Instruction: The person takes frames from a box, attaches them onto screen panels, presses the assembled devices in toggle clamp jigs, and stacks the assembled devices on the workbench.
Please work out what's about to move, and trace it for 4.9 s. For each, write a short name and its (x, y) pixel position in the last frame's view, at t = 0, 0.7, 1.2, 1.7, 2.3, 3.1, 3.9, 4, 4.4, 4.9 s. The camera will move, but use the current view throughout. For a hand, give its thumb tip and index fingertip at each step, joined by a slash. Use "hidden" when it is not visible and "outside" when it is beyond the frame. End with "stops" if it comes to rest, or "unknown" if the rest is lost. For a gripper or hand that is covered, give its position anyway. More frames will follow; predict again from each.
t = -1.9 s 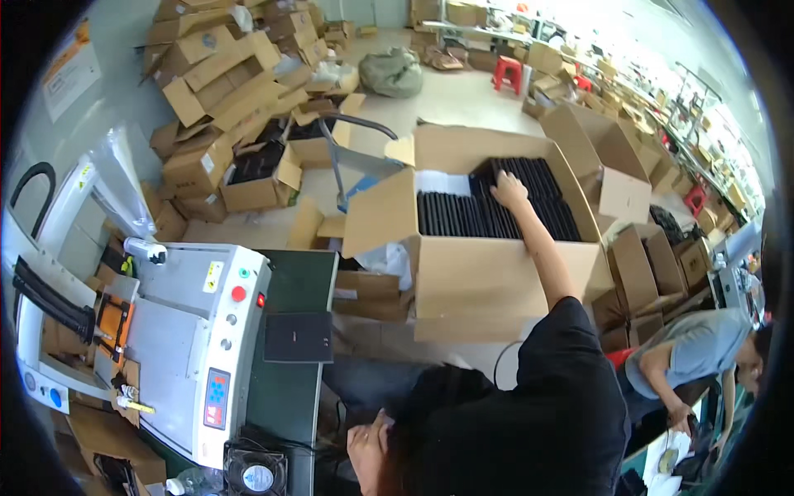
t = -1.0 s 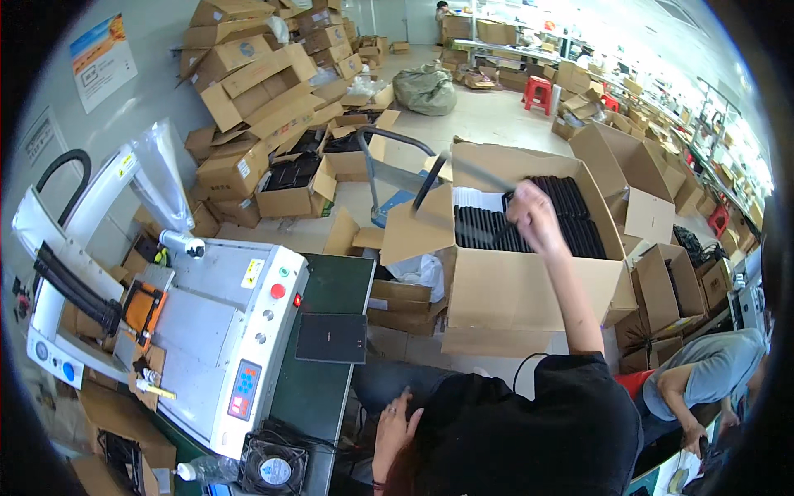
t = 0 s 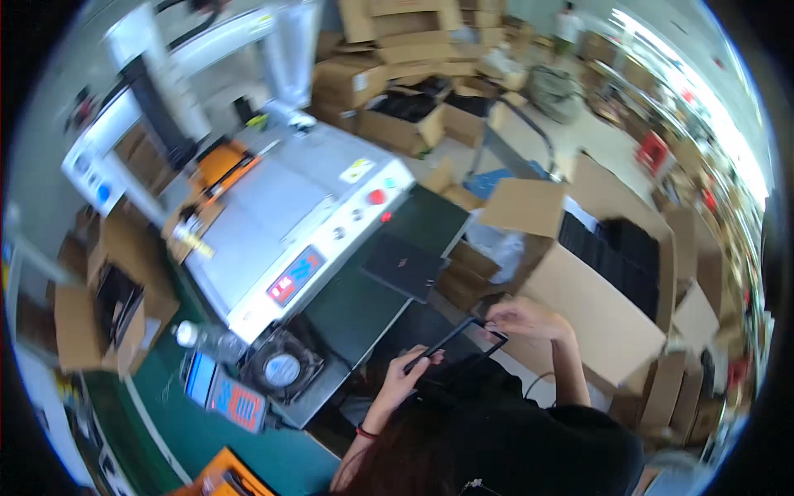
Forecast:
black plastic frame: (457, 350) (457, 326) (453, 325) (457, 319) (456, 318) (457, 320) (465, 317) (473, 314) (466, 323) (271, 172)
black plastic frame: (223, 165) (223, 165) (223, 165) (223, 165) (223, 165) (223, 165) (238, 198) (249, 205) (257, 194) (182, 433)
left hand: (424, 357)/(434, 352) (370, 340)/(363, 311) (257, 275)/(242, 260) (258, 277)/(252, 267) (210, 271)/(240, 249) (261, 260)/(267, 258) (227, 180)/(180, 205) (241, 176)/(186, 201) (265, 162)/(186, 173) (186, 469)/(102, 401)
right hand: (490, 332)/(484, 333) (504, 309)/(502, 303) (494, 309)/(493, 305) (490, 311)/(490, 307) (491, 309)/(490, 305) (489, 313)/(489, 307) (495, 313)/(495, 307) (500, 313)/(500, 308) (500, 316)/(498, 308) (301, 203)/(304, 191)

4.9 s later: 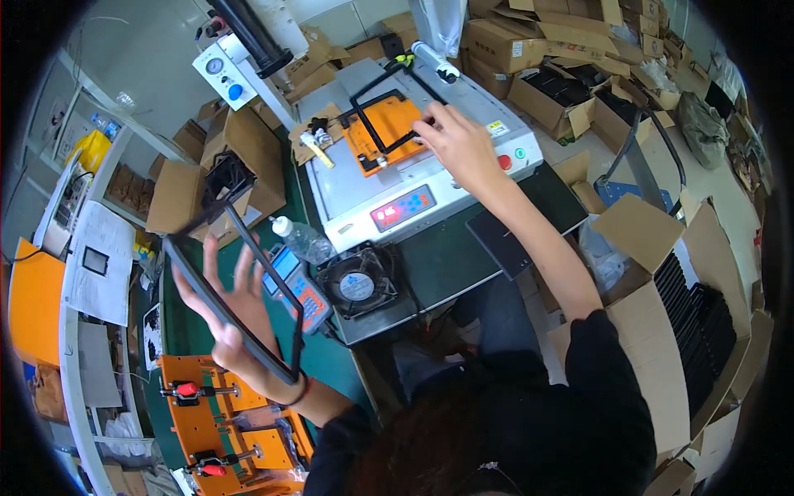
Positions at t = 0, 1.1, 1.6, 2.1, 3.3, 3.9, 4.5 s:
black plastic frame: (399, 109) (381, 129) (367, 117) stops
black plastic frame: (236, 288) (231, 302) (372, 281) (406, 291) (331, 285) (332, 285) (367, 285)
flat black panel: (499, 243) (499, 243) (499, 243) (499, 243) (499, 243) (500, 247) (406, 287)
left hand: (222, 321)/(179, 252) (250, 316)/(212, 274) (413, 325)/(336, 243) (335, 303)/(466, 288) (284, 321)/(393, 243) (309, 295)/(401, 242) (370, 342)/(415, 263)
right hand: (423, 145)/(428, 135) (408, 152)/(413, 144) (405, 306)/(408, 196) (500, 234)/(389, 190) (509, 178)/(530, 148) (539, 280)/(521, 258) (448, 314)/(430, 303)

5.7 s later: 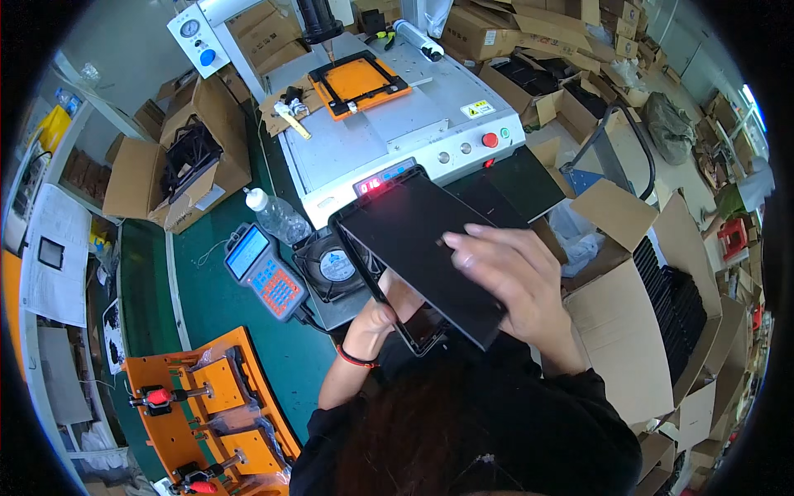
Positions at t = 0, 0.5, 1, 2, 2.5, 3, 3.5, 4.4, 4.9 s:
black plastic frame: (403, 258) (397, 262) (380, 284) (304, 372) (313, 397) (268, 437) (270, 443) stops
flat black panel: (428, 254) (396, 261) (375, 284) (306, 365) (315, 390) (272, 434) (274, 440) hidden hidden
red-handled toggle clamp: (201, 485) (201, 485) (201, 485) (205, 477) (169, 468) (168, 490) stops
left hand: (379, 315)/(424, 234) (352, 320)/(419, 219) (340, 347)/(386, 227) (195, 472)/(183, 468) (128, 464)/(139, 484) outside (301, 483)/(285, 491) (281, 480)/(278, 481) outside
right hand: (456, 311)/(448, 261) (433, 384)/(407, 299) (503, 340)/(481, 298) (350, 355)/(356, 365) (349, 377)/(360, 383) (279, 430)/(296, 433) (278, 439)/(285, 435) (267, 433)/(269, 434) (304, 432)/(309, 433)

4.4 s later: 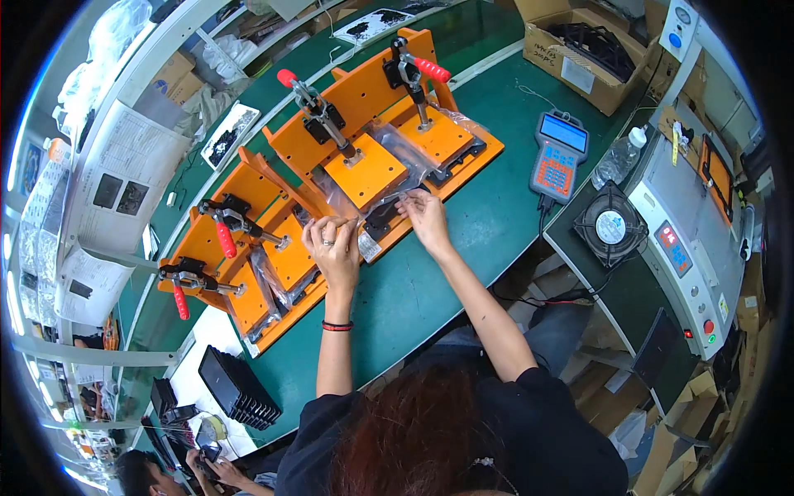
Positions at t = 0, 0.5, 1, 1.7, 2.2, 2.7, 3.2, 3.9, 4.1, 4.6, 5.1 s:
assembled black framed panel: (392, 215) (403, 223) (475, 239) (490, 196) (336, 300) (199, 365) (213, 370) hidden hidden hidden hidden
red-handled toggle clamp: (305, 98) (305, 98) (309, 113) (321, 143) (352, 110) stops
left hand: (354, 227)/(353, 223) (337, 209)/(319, 188) (288, 73)/(296, 67) (366, 164)/(330, 150) (329, 304)/(320, 261) (213, 354)/(172, 372) (224, 358)/(186, 376) (533, 337)/(554, 326) (550, 351)/(573, 346) (551, 351)/(566, 353) (569, 357)/(575, 361)
right hand: (399, 200)/(396, 202) (420, 238)/(420, 242) (510, 281)/(509, 280) (524, 256)/(523, 252) (426, 311)/(423, 292) (435, 305)/(431, 297) (441, 309)/(434, 304) (632, 393)/(644, 387) outside outside outside

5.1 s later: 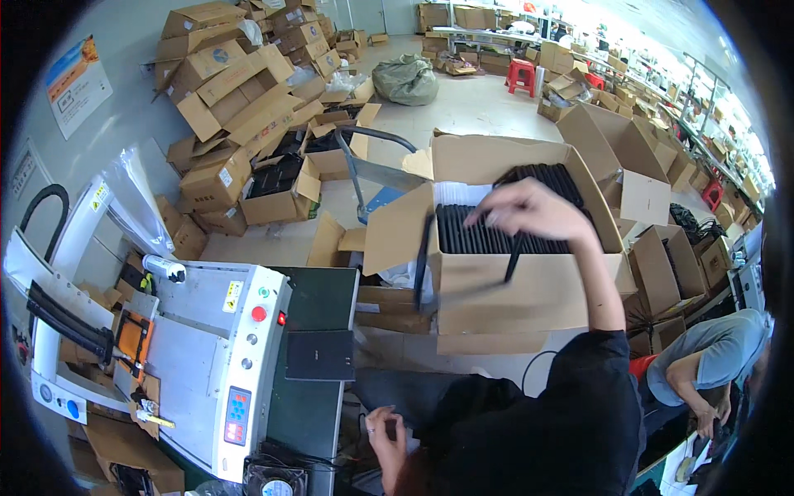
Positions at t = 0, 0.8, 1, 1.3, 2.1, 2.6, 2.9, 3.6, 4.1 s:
black plastic frame: (469, 258) (369, 437) (356, 446) (344, 452) (344, 450) (341, 428) (341, 417) (346, 360) (355, 342)
left hand: (396, 421)/(393, 414) (369, 454)/(371, 419) (344, 468)/(345, 406) (332, 474)/(327, 412) (323, 467)/(328, 411) (341, 445)/(340, 412) (385, 429)/(367, 412) (246, 431)/(234, 419) (231, 415)/(221, 403)
right hand: (493, 224)/(475, 216) (386, 450)/(371, 443) (420, 461)/(392, 454) (413, 460)/(394, 455) (415, 439)/(396, 440) (403, 421)/(388, 417) (395, 409)/(383, 407) (403, 362)/(394, 357) (409, 351)/(404, 345)

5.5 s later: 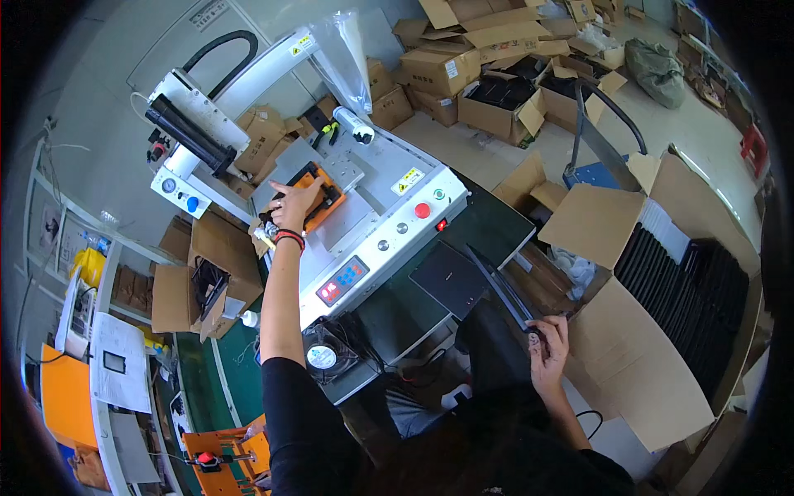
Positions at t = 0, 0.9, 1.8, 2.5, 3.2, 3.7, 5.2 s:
black plastic frame: (310, 196) (229, 397) (279, 369) (358, 398) (232, 397) (233, 392) hidden
black plastic frame: (502, 291) (290, 223) (258, 252) stops
flat black panel: (449, 279) (449, 279) (449, 279) (449, 279) (449, 279) (449, 279) (312, 384)
left hand: (320, 176)/(264, 185) (225, 403)/(195, 389) (323, 382)/(254, 352) (308, 416)/(434, 396) (224, 430)/(246, 351) (220, 424)/(246, 347) unknown
right hand: (529, 333)/(529, 325) (325, 231)/(321, 224) (321, 342)/(307, 275) (423, 366)/(320, 288) (431, 191)/(448, 163) (445, 204)/(450, 174) (358, 409)/(335, 406)

